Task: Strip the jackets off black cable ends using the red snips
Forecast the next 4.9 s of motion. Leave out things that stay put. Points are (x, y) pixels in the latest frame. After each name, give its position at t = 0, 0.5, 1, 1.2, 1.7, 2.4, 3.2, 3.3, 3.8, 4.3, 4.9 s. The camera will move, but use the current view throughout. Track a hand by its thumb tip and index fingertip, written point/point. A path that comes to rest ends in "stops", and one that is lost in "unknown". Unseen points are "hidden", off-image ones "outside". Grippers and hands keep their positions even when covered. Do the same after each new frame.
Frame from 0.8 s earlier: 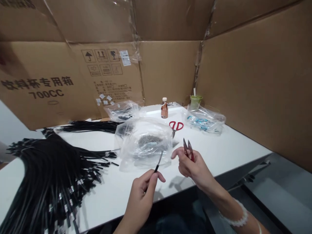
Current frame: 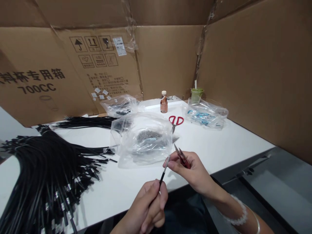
black cable with stripped end: (161, 179) (159, 176) (159, 177) (161, 179) (160, 181) (162, 178) (160, 173) (159, 173) (159, 174) (163, 177) (160, 175)
left hand: (159, 178)/(160, 207) (158, 178)/(162, 171) (159, 175)/(163, 201) (159, 177)/(161, 204) (156, 183)/(144, 203) (158, 177)/(154, 200) (160, 173)/(166, 188) (161, 173)/(167, 185) (158, 184)/(163, 169) (152, 184)/(162, 169) (155, 182)/(160, 168)
right hand: (165, 163)/(163, 168) (165, 162)/(168, 167) (164, 163)/(160, 161) (164, 164)/(162, 167) (164, 166)/(162, 169) (165, 162)/(165, 168) (168, 155)/(161, 162) (168, 154)/(160, 162) (166, 160)/(160, 165) (163, 168)/(170, 172) (167, 161)/(168, 169)

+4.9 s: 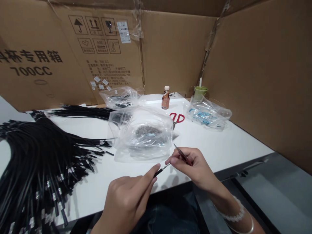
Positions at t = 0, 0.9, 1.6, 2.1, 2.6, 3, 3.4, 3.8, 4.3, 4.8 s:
black cable with stripped end: (158, 173) (150, 173) (159, 173) (149, 169) (148, 169) (148, 170) (148, 170) (149, 169) (148, 163) (148, 164)
red thread snips: (183, 156) (186, 165) (179, 160) (187, 160) (177, 169) (177, 169) (176, 168) (176, 168) (174, 163) (172, 164)
left hand: (152, 180)/(159, 165) (149, 169)/(157, 196) (155, 178)/(157, 167) (147, 171)/(154, 177) (148, 169)/(155, 180) (150, 172)/(155, 176) (149, 172)/(154, 175) (151, 171)/(155, 174) (149, 166)/(154, 170) (148, 164)/(155, 170)
right hand: (167, 159)/(167, 167) (165, 171)/(169, 161) (160, 164)/(166, 174) (173, 164)/(176, 150) (169, 170)/(174, 164) (169, 171)/(174, 166) (168, 172)/(172, 166) (168, 170)/(171, 167) (163, 165)/(169, 164) (166, 163)/(168, 161)

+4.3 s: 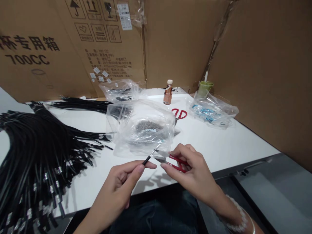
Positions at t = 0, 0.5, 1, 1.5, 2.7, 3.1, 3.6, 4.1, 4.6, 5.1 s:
black cable with stripped end: (146, 161) (147, 162) (148, 162) (146, 167) (141, 174) (146, 178) (149, 189) (152, 199) (152, 190) (145, 172)
red thread snips: (175, 161) (173, 163) (172, 162) (168, 166) (173, 185) (175, 197) (171, 213) (179, 224) (166, 169) (183, 174)
left hand: (148, 164)/(153, 168) (147, 162)/(154, 168) (147, 164)/(155, 178) (144, 175)/(151, 179) (134, 186)/(141, 172) (140, 188)/(147, 174) (143, 191)/(152, 188) (143, 196)/(148, 204) (138, 187)/(151, 186) (142, 175)/(150, 181)
right hand: (163, 163)/(169, 162) (166, 162)/(168, 159) (170, 163)/(170, 159) (166, 165)/(166, 161) (165, 164)/(155, 160) (158, 171)/(153, 169) (164, 180)/(161, 187) (160, 193)/(166, 204) (156, 185)/(163, 200) (159, 173)/(156, 169)

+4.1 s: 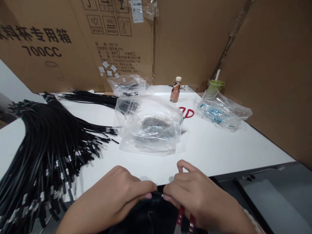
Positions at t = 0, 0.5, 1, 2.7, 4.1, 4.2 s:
black cable with stripped end: (157, 194) (159, 185) (152, 166) (146, 160) (130, 152) (130, 152)
red thread snips: (185, 221) (175, 165) (192, 172) (229, 108) (157, 159) (158, 159)
left hand: (149, 190)/(153, 197) (146, 181)/(158, 181) (149, 170)/(156, 176) (143, 171)/(147, 170) (128, 155)/(136, 163) (129, 155)/(136, 161)
right hand: (167, 188)/(171, 200) (165, 181)/(170, 195) (167, 169)/(163, 164) (233, 97)/(234, 99) (148, 166)/(155, 161) (151, 165)/(155, 161)

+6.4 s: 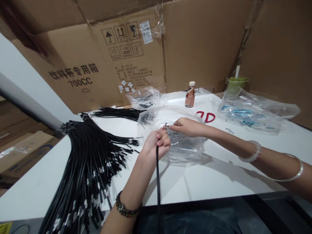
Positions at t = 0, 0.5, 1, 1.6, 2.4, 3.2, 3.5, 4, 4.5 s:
black cable with stripped end: (157, 169) (169, 149) (171, 164) (167, 160) (166, 140) (165, 167) (168, 168) (161, 175) (163, 188)
red thread snips: (175, 127) (190, 134) (203, 140) (188, 164) (181, 140) (176, 128) (182, 131) (185, 133) (184, 135)
left hand: (164, 123)/(164, 128) (171, 142)/(176, 154) (170, 161)/(177, 176) (168, 160)/(172, 158) (168, 139)/(172, 142) (162, 131)/(163, 140) (164, 132)/(167, 139) (156, 172)/(169, 183) (158, 177)/(172, 187)
right hand: (169, 128)/(181, 131) (184, 137)/(198, 147) (194, 138)/(203, 148) (185, 168)/(184, 165) (176, 142)/(182, 150) (171, 127)/(182, 135) (178, 131)/(187, 138) (181, 132)/(187, 139) (177, 137)/(186, 142)

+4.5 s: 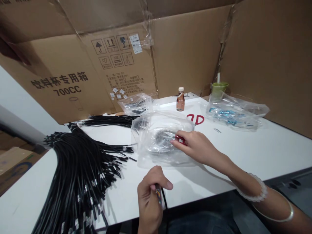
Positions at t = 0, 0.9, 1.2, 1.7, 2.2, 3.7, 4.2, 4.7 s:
black cable with stripped end: (160, 192) (152, 175) (152, 179) (154, 174) (161, 152) hidden hidden (157, 160)
red thread snips: (177, 138) (176, 169) (173, 173) (172, 167) (177, 147) (224, 120) (237, 109) (250, 116)
left hand: (155, 182)/(169, 191) (149, 176)/(161, 183) (149, 180)/(163, 188) (150, 177)/(165, 184) (160, 154)/(167, 166) unknown
right hand: (171, 141)/(180, 146) (168, 178)/(177, 169) (166, 179)/(176, 171) (168, 171)/(178, 168) (172, 149)/(181, 151) (218, 122)/(222, 123) (228, 111)/(233, 109) (238, 110)/(231, 113)

